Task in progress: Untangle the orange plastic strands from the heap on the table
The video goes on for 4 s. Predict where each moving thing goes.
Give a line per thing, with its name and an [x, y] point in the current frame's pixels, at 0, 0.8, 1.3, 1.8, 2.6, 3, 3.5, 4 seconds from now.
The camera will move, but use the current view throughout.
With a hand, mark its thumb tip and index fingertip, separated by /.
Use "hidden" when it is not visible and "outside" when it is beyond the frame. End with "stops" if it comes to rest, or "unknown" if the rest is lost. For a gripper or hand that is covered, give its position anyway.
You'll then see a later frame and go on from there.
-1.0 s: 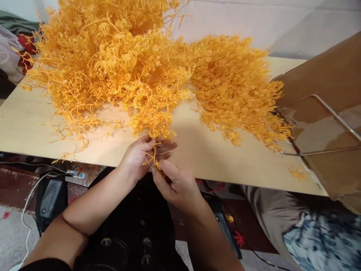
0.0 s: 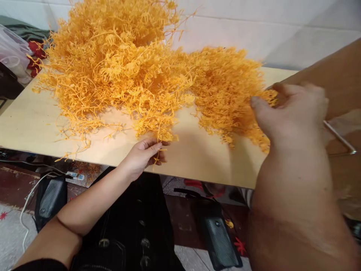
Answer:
tangled heap of orange plastic strands: [118, 74] [119, 76] [123, 74] [119, 78] [117, 75] [116, 70] [111, 67] [121, 59]
small orange plastic sprig: hidden [163, 148] [162, 145] [162, 154] [167, 142] [164, 136] [161, 143] [160, 147]
left hand: [164, 144]/[167, 145] [167, 138]/[162, 146] [165, 136]/[169, 141] [169, 139]/[166, 143] [165, 131]/[168, 134] [162, 131]/[162, 130] [160, 129]/[161, 131] [160, 129]/[157, 131]

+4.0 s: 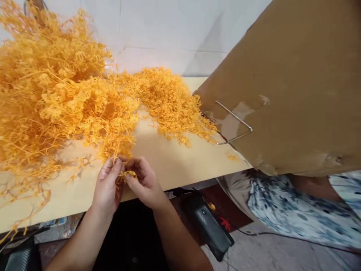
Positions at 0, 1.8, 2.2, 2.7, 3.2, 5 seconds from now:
tangled heap of orange plastic strands: [62, 102] [107, 96] [92, 91] [72, 105] [70, 103] [71, 101]
small orange plastic sprig: [129, 175] [137, 171] hidden hidden hidden hidden
left hand: [123, 158]/[123, 158] [112, 151]/[117, 152] [124, 154]/[118, 165] [125, 156]/[130, 166] [123, 158]/[124, 170] unknown
right hand: [125, 173]/[127, 169] [131, 173]/[135, 169] [179, 110]/[177, 102] [141, 141]/[136, 137] [129, 157]/[132, 161] [132, 161]/[133, 163]

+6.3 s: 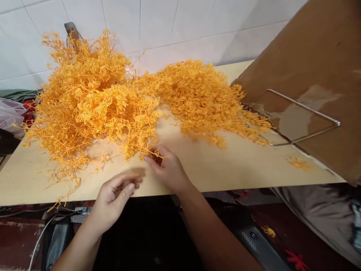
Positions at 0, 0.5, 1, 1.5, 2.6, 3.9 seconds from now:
small orange plastic sprig: hidden hidden [142, 150] [159, 154] [144, 142] [276, 185]
left hand: [134, 186]/[140, 177] [143, 132]/[147, 134] [144, 139]/[140, 133] [143, 129]/[144, 130] [151, 129]/[151, 129] [144, 126]/[151, 128]
right hand: [146, 157]/[149, 156] [140, 147]/[144, 150] [142, 155]/[142, 156] [154, 149]/[153, 150] [147, 138]/[149, 144] [239, 184]/[225, 206]

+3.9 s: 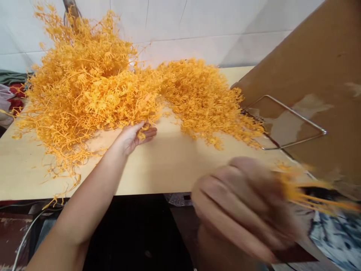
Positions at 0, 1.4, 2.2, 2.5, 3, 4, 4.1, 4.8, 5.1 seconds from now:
small orange plastic sprig: [142, 135] [142, 134] [143, 133] [142, 134] [144, 133] [143, 146] [131, 179] hidden hidden
left hand: [144, 121]/[151, 124] [143, 125]/[152, 123] [143, 127]/[155, 125] [143, 126]/[153, 123] [148, 122]/[156, 123] [143, 125]/[144, 127] [138, 123]/[139, 126] [164, 144]/[159, 148] [161, 137]/[162, 145]

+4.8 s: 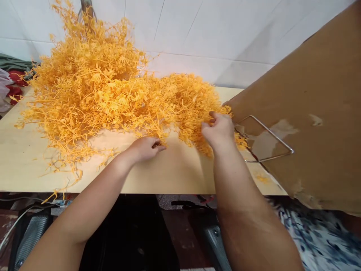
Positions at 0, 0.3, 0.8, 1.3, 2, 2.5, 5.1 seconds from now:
small bunch of orange plastic sprigs: hidden hidden [162, 140] [146, 157] [163, 144] hidden [153, 141]
left hand: [165, 148]/[159, 152] [163, 141]/[163, 149] [157, 140]/[157, 145] [146, 123]/[147, 127] [162, 136]/[160, 137] [143, 127]/[143, 129] [159, 134]/[153, 136]
right hand: [203, 123]/[201, 120] [163, 131]/[166, 140] [160, 144]/[158, 149] [143, 161]/[142, 167] [163, 135]/[155, 138] [134, 178]/[142, 185] [152, 140]/[153, 145]

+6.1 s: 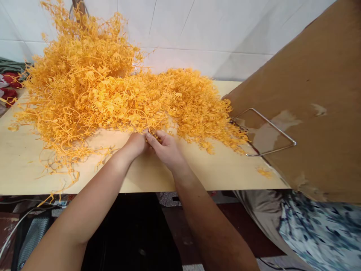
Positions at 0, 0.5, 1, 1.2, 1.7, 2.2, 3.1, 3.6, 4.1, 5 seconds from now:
small bunch of orange plastic sprigs: [156, 137] [163, 143] [170, 148] [173, 150] [171, 128] [148, 144] [171, 129] [166, 138] [149, 148] [164, 130]
left hand: [155, 137]/[156, 133] [159, 130]/[157, 132] [147, 127]/[147, 129] [151, 131]/[153, 133] [153, 127]/[155, 131] [151, 128]/[151, 131] [156, 132]/[152, 133] [152, 128]/[152, 128] [145, 129]/[147, 128] [148, 130]/[146, 133]
right hand: [145, 134]/[151, 143] [151, 138]/[154, 147] [137, 167]/[142, 172] [167, 138]/[165, 135] [160, 125]/[161, 133] [147, 146]/[142, 146] [163, 129]/[164, 124] [156, 135]/[154, 138] [143, 146]/[138, 146] [154, 127]/[155, 128]

